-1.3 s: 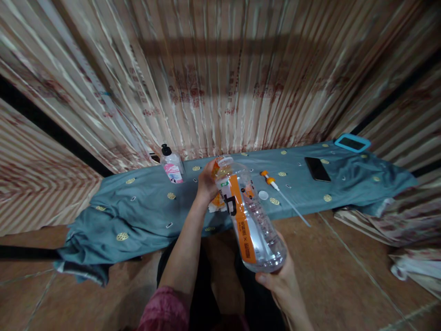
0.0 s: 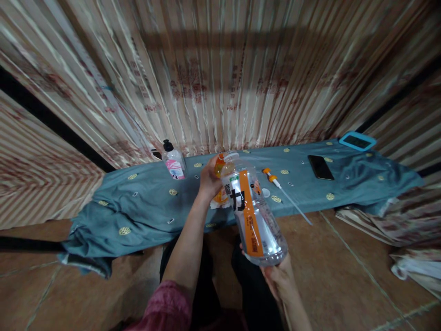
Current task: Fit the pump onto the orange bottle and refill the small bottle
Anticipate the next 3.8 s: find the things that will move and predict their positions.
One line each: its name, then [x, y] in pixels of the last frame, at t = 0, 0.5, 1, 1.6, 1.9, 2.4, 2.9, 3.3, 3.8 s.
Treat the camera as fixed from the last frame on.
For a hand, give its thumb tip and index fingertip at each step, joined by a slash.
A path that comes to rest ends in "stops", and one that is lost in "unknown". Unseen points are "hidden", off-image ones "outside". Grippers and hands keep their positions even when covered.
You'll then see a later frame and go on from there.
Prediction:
large clear plastic bottle with silver and orange label: [252, 211] [259, 203] [303, 176] [300, 176] [271, 205] [269, 210] [272, 213] [276, 215] [275, 218]
small orange bottle: [218, 177] [221, 177] [224, 176] [225, 176] stops
left hand: [230, 170]/[227, 157] [232, 175]/[226, 158] [233, 174]/[226, 157] [234, 175]/[227, 157] [236, 174]/[228, 156] [235, 174]/[229, 159] [236, 177]/[230, 158] stops
right hand: [269, 268]/[267, 226] [292, 246]/[268, 220] [320, 229]/[264, 207] [297, 226]/[261, 209] [318, 238]/[273, 216] [309, 241]/[270, 224] [316, 247]/[275, 228] [319, 252]/[283, 219] [318, 254]/[285, 222]

